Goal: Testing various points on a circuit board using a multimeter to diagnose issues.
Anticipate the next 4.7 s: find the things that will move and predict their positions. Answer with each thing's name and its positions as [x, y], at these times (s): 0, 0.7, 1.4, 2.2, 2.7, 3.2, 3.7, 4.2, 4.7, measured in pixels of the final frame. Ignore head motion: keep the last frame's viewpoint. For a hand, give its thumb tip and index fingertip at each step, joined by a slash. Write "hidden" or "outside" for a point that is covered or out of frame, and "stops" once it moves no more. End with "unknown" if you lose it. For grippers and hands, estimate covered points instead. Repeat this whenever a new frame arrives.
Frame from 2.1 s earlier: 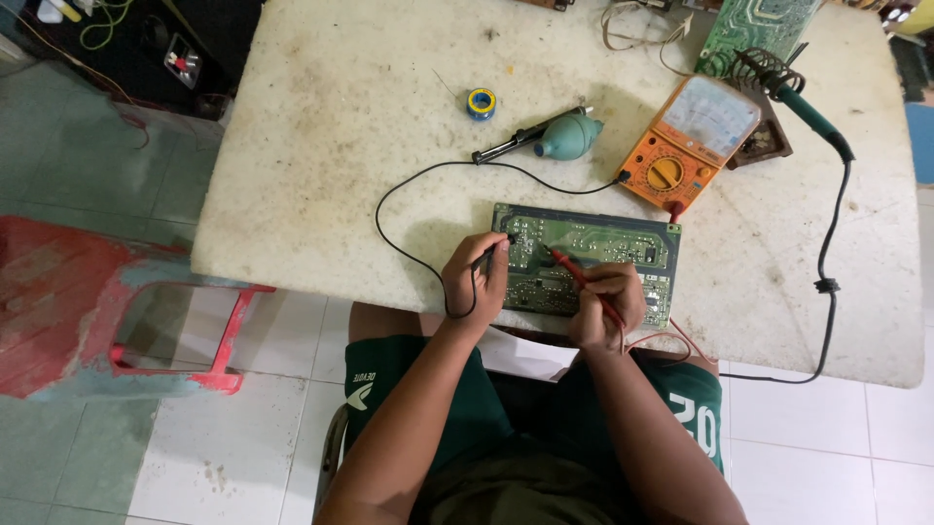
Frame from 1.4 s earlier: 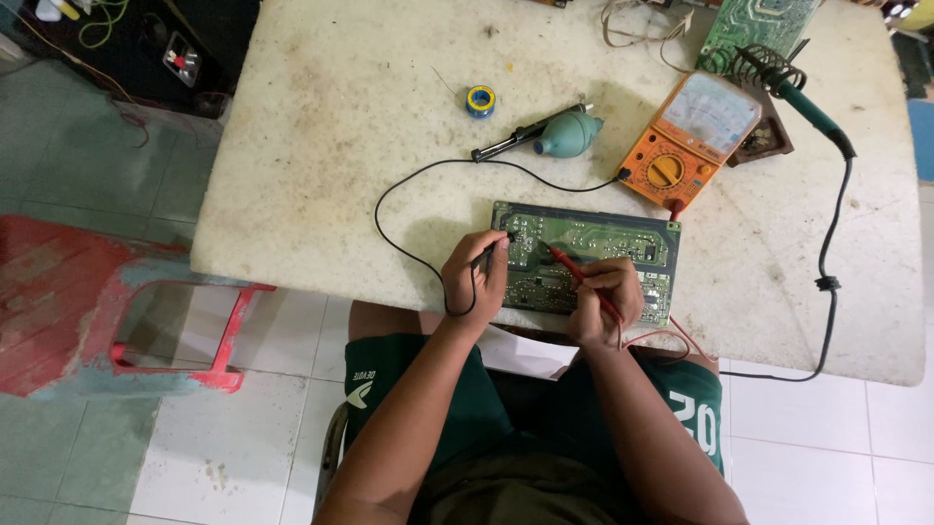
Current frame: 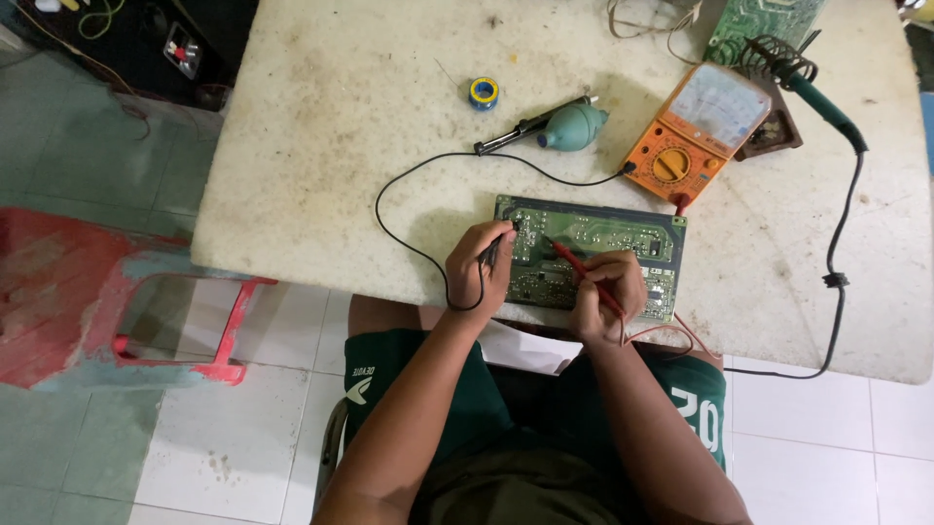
red multimeter probe: [582, 271] [631, 276] [620, 277] stops
black multimeter probe: [496, 242] [497, 241] [498, 243] [511, 253] [511, 255] [513, 253] [511, 249] stops
left hand: [509, 231]/[512, 225] [511, 232]/[512, 228] [512, 231]/[515, 227] [531, 244]/[533, 240] stops
right hand: [591, 274]/[591, 280] [622, 271]/[631, 280] [612, 271]/[618, 280] stops

